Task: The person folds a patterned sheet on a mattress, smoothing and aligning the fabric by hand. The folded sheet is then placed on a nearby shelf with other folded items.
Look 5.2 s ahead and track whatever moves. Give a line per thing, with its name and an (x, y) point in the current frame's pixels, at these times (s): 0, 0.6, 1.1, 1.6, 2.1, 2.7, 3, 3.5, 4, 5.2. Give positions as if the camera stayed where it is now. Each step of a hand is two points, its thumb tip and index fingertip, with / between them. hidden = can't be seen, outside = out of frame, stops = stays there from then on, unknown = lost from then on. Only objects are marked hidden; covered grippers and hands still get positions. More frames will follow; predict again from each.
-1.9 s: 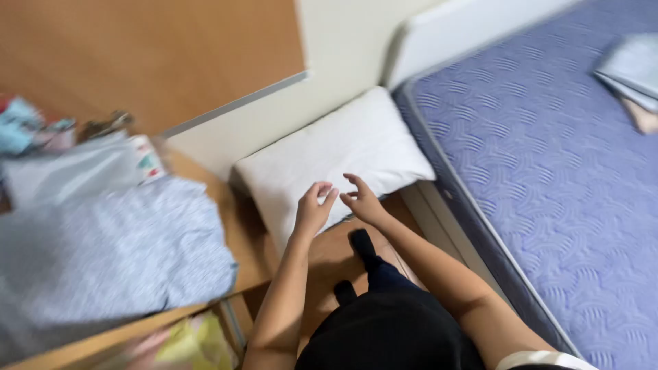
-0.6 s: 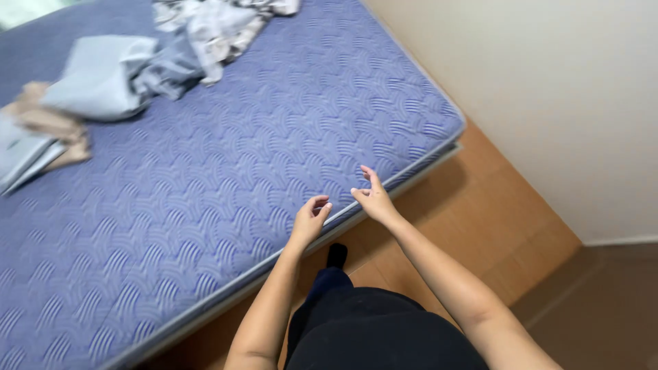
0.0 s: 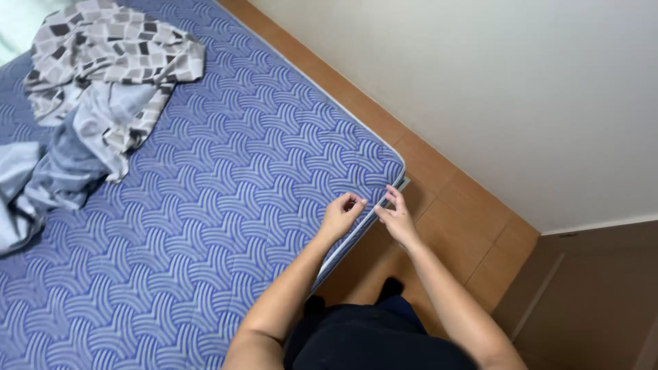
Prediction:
gray, black and white square-patterned sheet: (113, 60) (113, 60) (113, 60) (113, 60) (113, 60) (113, 60) (113, 60) (140, 54) (148, 13) (203, 47)
left hand: (364, 204)/(361, 206) (437, 79)/(432, 75) (427, 36)/(422, 35) (383, 11)/(381, 13) outside outside outside/(231, 6) outside/(223, 7) (210, 6)/(213, 23) (276, 67)/(270, 69)
right hand: (376, 206)/(389, 184) (456, 101)/(448, 89) (459, 32)/(444, 26) (402, 2)/(389, 4) outside outside/(255, 5) (224, 19)/(221, 25) (201, 46)/(203, 53) (241, 31)/(236, 32) (239, 41)/(238, 42)

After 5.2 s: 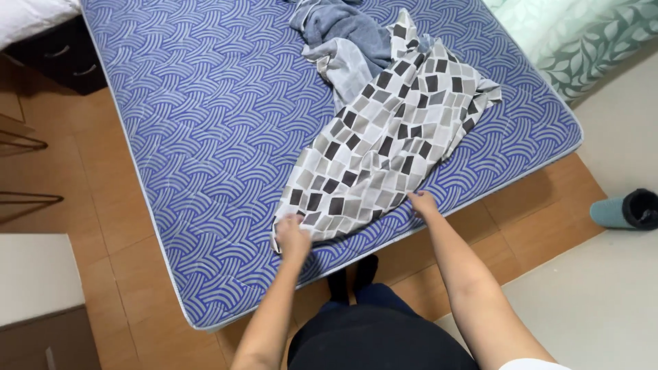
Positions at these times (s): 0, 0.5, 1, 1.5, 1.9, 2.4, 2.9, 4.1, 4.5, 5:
gray, black and white square-patterned sheet: (382, 144) (368, 154) (369, 150) (387, 148) (379, 145) (368, 167) (359, 178) (292, 153) (300, 147) (308, 152)
left hand: (302, 228)/(302, 220) (349, 258)/(344, 248) (360, 207)/(338, 186) (313, 206)/(307, 206) (278, 220)/(279, 219) (259, 227)/(256, 224) (311, 240)/(307, 233) (214, 125)/(213, 124) (229, 153)/(231, 139) (282, 183)/(292, 176)
right hand: (407, 191)/(418, 190) (410, 184)/(426, 188) (337, 233)/(338, 225) (385, 206)/(385, 205) (382, 192)/(401, 167) (352, 202)/(357, 200) (271, 275)/(273, 268) (169, 221)/(179, 224) (234, 185)/(239, 188) (234, 219)/(241, 215)

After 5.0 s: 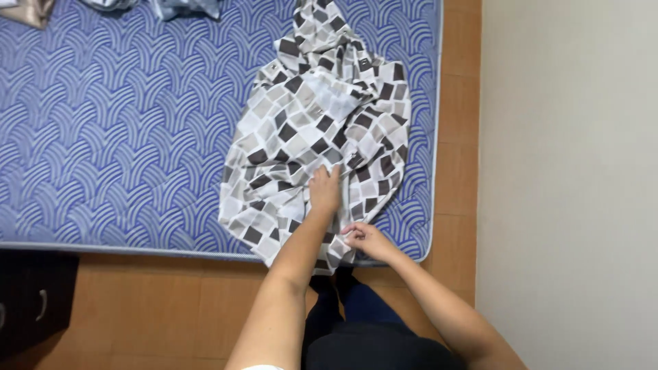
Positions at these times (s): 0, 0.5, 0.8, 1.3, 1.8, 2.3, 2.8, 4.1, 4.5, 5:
gray, black and white square-patterned sheet: (317, 139) (333, 128) (338, 138) (328, 155) (367, 173) (369, 179) (346, 182) (331, 204) (343, 205) (331, 198)
left hand: (335, 181)/(335, 168) (339, 173)/(334, 162) (248, 159)/(251, 158) (338, 199)/(337, 203) (341, 272)/(346, 268) (320, 238)/(316, 232) (365, 244)/(363, 230) (349, 195)/(345, 193) (341, 196)/(339, 195) (352, 236)/(341, 203)
right hand: (346, 242)/(343, 235) (362, 186)/(359, 192) (352, 181)/(358, 189) (338, 218)/(335, 215) (419, 173)/(388, 164) (430, 184)/(444, 157) (378, 208)/(371, 210) (364, 234)/(365, 228) (335, 234)/(340, 227) (368, 213)/(365, 203)

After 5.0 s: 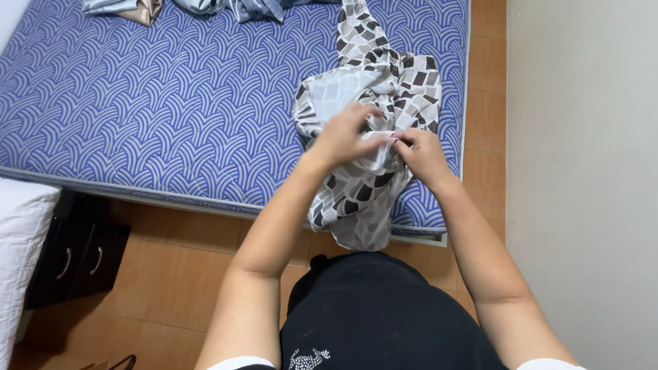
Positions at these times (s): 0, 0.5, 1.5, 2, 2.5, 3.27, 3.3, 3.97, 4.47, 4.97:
gray, black and white square-patterned sheet: (370, 118) (375, 112) (377, 129) (381, 129) (377, 129) (371, 133) (372, 133) (388, 145) (388, 145) (354, 115)
left hand: (386, 137)/(379, 113) (389, 128)/(393, 121) (390, 174)/(383, 160) (387, 125)/(395, 115) (331, 110)/(340, 99) (292, 103)/(292, 93) (290, 104)/(290, 94) (322, 174)/(326, 166) (328, 136)/(345, 122) (347, 125)/(370, 104)
right hand: (398, 142)/(395, 136) (378, 174)/(383, 175) (408, 158)/(415, 158) (385, 181)/(389, 170) (396, 171)/(403, 163) (411, 182)/(413, 180) (411, 182)/(413, 180) (591, 115)/(586, 113) (468, 109)/(472, 106) (365, 150)/(376, 148)

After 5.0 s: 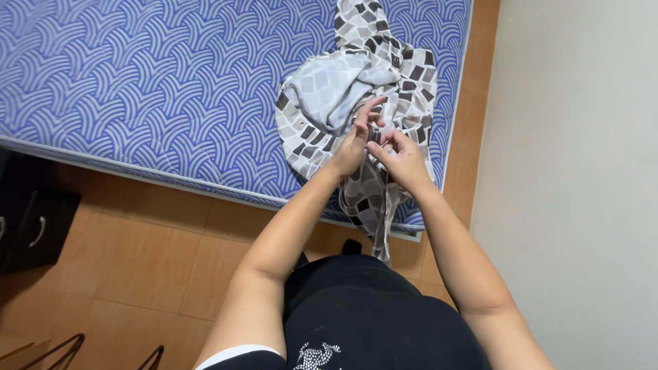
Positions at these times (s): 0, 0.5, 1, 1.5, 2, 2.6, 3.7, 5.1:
gray, black and white square-patterned sheet: (360, 108) (378, 124) (391, 145) (404, 137) (426, 138) (449, 111) (456, 90) (433, 110)
left hand: (357, 124)/(380, 98) (397, 157)/(399, 134) (405, 177)/(406, 168) (453, 187)/(440, 177) (435, 162)/(412, 159) (425, 178)/(421, 169) (409, 159)/(402, 152) (346, 215)/(351, 197)
right hand: (370, 148)/(381, 146) (402, 157)/(411, 160) (428, 176)/(425, 170) (442, 146)/(445, 161) (465, 93)/(469, 107) (533, 19)/(526, 35) outside/(592, 4) (499, 63)/(488, 52)

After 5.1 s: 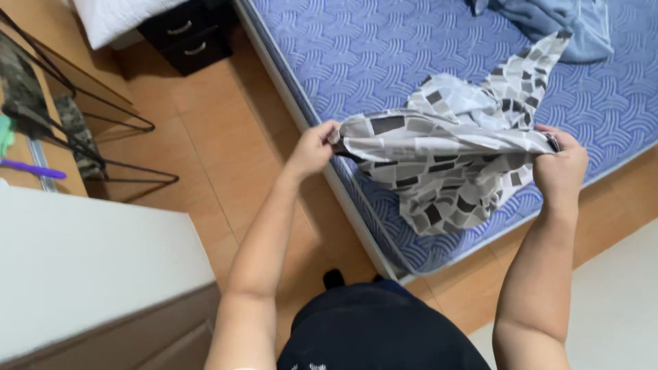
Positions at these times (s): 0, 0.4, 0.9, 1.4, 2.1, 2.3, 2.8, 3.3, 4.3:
gray, black and white square-patterned sheet: (458, 149) (421, 144) (381, 59) (343, 52) outside outside outside outside outside
left hand: (333, 152)/(346, 141) (305, 121)/(315, 100) (258, 36)/(254, 19) (217, 8)/(219, 15) outside outside outside outside outside
right hand: (533, 152)/(530, 137) (491, 139)/(493, 123) outside outside outside outside outside (279, 52)/(279, 55) (332, 22)/(323, 21)

